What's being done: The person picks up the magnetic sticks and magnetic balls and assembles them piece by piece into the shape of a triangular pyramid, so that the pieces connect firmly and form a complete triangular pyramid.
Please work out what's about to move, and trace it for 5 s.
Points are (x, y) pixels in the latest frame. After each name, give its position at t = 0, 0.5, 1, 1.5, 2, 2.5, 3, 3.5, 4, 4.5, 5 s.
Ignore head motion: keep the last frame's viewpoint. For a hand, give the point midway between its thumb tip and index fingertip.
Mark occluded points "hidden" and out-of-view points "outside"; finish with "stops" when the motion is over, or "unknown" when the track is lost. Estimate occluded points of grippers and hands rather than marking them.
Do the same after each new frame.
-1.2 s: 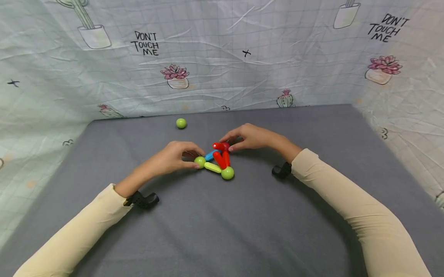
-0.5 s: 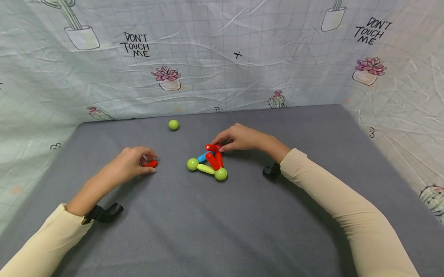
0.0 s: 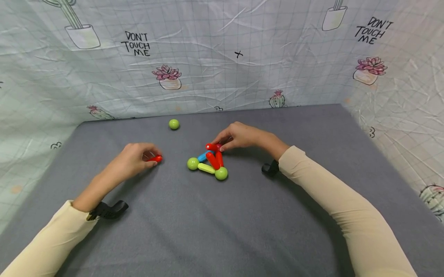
partly built magnetic pyramid: (211, 162) (211, 162) (211, 162) (211, 162) (209, 162) (202, 163) stops
red magnetic stick: (155, 159) (168, 153) (181, 152) (188, 152) (192, 154) (189, 158) (191, 159) stops
left hand: (157, 161) (170, 154) (181, 152) (187, 153) (192, 153) (190, 156) (193, 158) (196, 157) (193, 162) (187, 174) (188, 174)
right hand: (215, 149) (215, 148) (216, 148) (215, 148) (213, 149) (204, 150) (204, 149) (204, 149) (203, 149) (202, 151) (189, 125)

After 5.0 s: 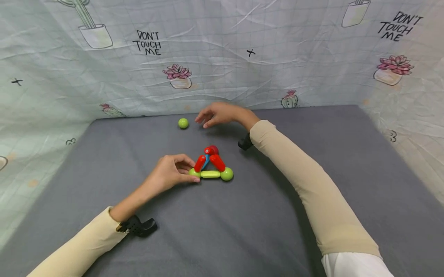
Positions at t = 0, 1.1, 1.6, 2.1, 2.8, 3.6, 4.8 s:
partly built magnetic pyramid: (211, 165) (211, 165) (210, 165) (210, 165) (210, 165) (211, 164) (226, 160)
red magnetic stick: (201, 163) (201, 163) (201, 163) (201, 163) (201, 163) (201, 160) (217, 155)
green magnetic ball: (183, 123) (185, 124) (197, 122) (214, 133) (214, 139) (208, 144) (222, 142)
left hand: (196, 175) (195, 176) (195, 176) (196, 173) (194, 174) (196, 172) (210, 167)
right hand: (198, 125) (183, 124) (194, 122) (212, 134) (214, 142) (211, 149) (223, 148)

